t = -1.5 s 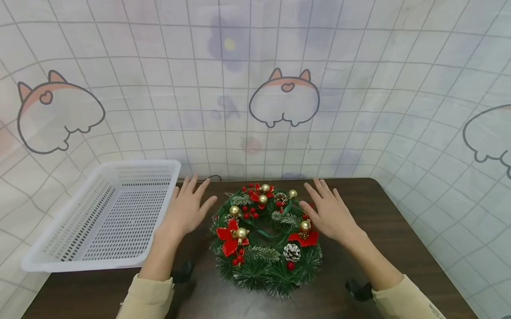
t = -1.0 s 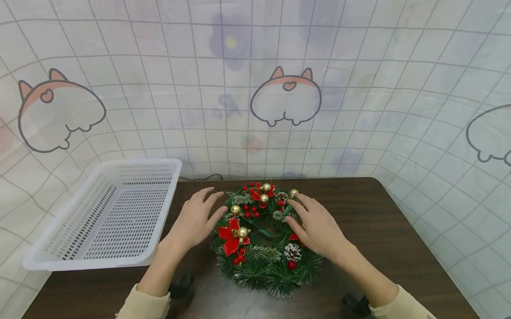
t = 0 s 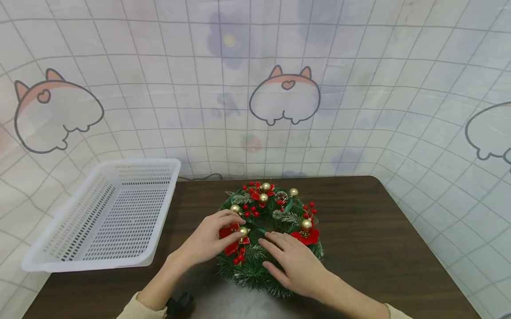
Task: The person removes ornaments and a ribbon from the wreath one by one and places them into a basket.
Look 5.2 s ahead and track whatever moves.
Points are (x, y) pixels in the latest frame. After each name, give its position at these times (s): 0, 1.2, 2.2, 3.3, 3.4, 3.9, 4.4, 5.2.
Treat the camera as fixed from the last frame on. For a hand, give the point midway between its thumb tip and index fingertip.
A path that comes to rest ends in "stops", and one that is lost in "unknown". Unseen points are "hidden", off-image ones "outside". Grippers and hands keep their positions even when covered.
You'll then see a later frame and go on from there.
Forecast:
small gold ball ornament: (244, 232) (240, 235) (239, 248) (236, 253) (235, 252) (225, 245) (211, 234) (184, 215)
left hand: (244, 227) (243, 234) (243, 247) (239, 251) (237, 250) (230, 243) (215, 234) (188, 215)

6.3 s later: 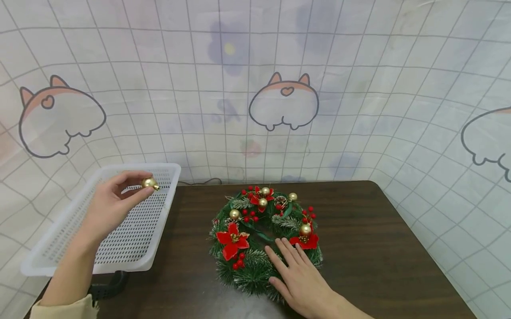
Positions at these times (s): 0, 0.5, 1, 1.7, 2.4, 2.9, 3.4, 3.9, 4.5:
small gold ball ornament: (149, 183) (142, 167) (135, 167) (138, 177) (151, 186) (155, 196) (157, 204) (159, 211) (159, 211)
left hand: (156, 184) (148, 167) (142, 166) (144, 174) (157, 185) (161, 195) (163, 202) (163, 198) (177, 183)

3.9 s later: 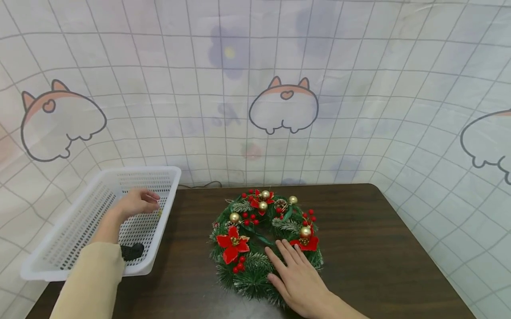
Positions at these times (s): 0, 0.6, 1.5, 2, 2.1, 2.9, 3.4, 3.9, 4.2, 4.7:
left hand: (163, 201) (177, 186) (209, 194) (219, 202) (220, 204) (235, 214) (240, 216) (240, 213) stops

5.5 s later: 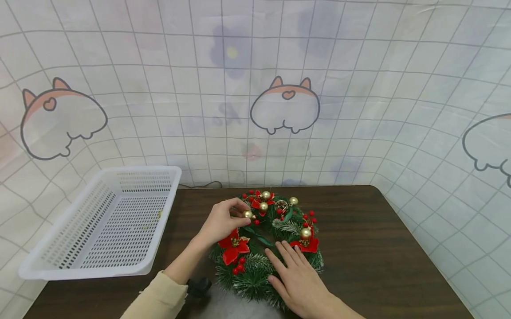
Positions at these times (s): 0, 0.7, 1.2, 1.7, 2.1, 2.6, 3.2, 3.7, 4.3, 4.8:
small gold ball ornament: (248, 214) (252, 218) (251, 224) (243, 223) (232, 218) (215, 207) (193, 192) (172, 180) (154, 174) (148, 175)
left hand: (250, 214) (253, 217) (253, 222) (245, 221) (234, 216) (218, 207) (196, 193) (177, 181) (160, 174) (152, 175)

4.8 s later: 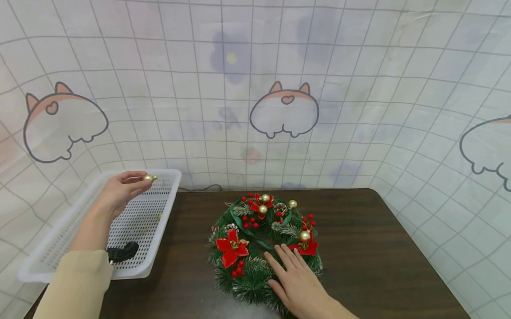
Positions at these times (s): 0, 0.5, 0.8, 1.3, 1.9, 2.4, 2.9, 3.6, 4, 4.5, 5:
small gold ball ornament: (148, 178) (153, 184) (153, 193) (157, 204) (160, 210) stops
left hand: (152, 177) (157, 182) (159, 192) (163, 201) (165, 208) (165, 208) (161, 197) (170, 189) (171, 189) (178, 189) (195, 195)

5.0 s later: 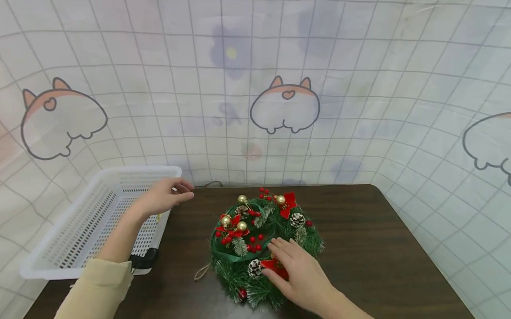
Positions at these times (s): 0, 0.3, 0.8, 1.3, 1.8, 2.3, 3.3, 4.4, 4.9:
green Christmas wreath: (266, 247) (266, 247) (266, 247) (261, 246) (252, 242) stops
small gold ball ornament: (225, 220) (225, 220) (225, 220) (225, 220) (225, 220) (212, 239) (213, 238) (219, 244) (224, 248)
left hand: (196, 192) (201, 196) (205, 199) (210, 202) (216, 212) (216, 231) (218, 237) (223, 240) (229, 244)
right hand: (264, 254) (254, 266) (251, 264) (255, 263) (265, 256) (264, 240) unknown

